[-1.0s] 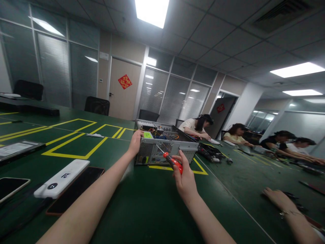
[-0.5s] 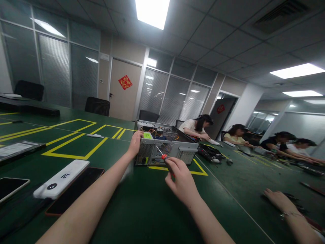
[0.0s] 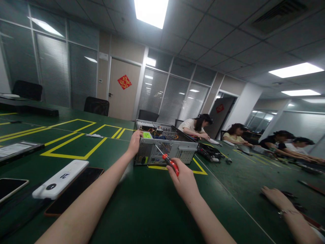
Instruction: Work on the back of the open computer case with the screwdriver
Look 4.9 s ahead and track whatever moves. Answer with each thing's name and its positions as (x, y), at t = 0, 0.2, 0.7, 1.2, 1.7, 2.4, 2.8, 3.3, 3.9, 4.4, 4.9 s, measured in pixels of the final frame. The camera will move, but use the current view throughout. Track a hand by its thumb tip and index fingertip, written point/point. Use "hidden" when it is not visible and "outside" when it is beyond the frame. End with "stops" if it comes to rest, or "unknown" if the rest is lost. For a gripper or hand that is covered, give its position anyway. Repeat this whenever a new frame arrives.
red and black screwdriver: (167, 159) (164, 161) (168, 158) (168, 156) (166, 160) (166, 160) (168, 158) (162, 163) stops
right hand: (169, 165)/(169, 161) (167, 174)/(168, 165) (174, 161)/(171, 159) (173, 165)/(173, 156) (171, 172)/(171, 164) (169, 171)/(166, 162) (171, 159)/(169, 161) (165, 164)/(159, 167) (164, 164)/(157, 167) (164, 166)/(159, 169) (165, 166)/(165, 172)

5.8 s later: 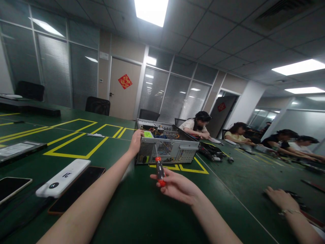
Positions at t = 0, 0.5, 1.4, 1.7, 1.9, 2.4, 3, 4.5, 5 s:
red and black screwdriver: (159, 164) (168, 156) stops
right hand: (162, 181)/(158, 169) (171, 164)/(171, 158) (174, 163)/(173, 153) (175, 162)/(173, 156) (176, 163)/(177, 152) (172, 165)/(176, 149) (175, 163)/(176, 150) (175, 164)/(175, 151) (173, 163)/(173, 154)

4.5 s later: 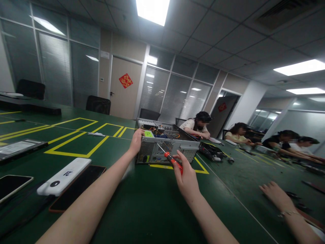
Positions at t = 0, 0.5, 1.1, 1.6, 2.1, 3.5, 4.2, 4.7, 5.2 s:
red and black screwdriver: (169, 157) (169, 156) (170, 156) (170, 156) (170, 156) (168, 159) (163, 163) stops
right hand: (175, 163)/(176, 151) (174, 163)/(174, 154) (176, 165)/(173, 159) (176, 165)/(173, 159) (175, 165)/(173, 159) (174, 161)/(173, 164) (166, 164)/(160, 169) (167, 166)/(160, 171) (167, 164)/(165, 170)

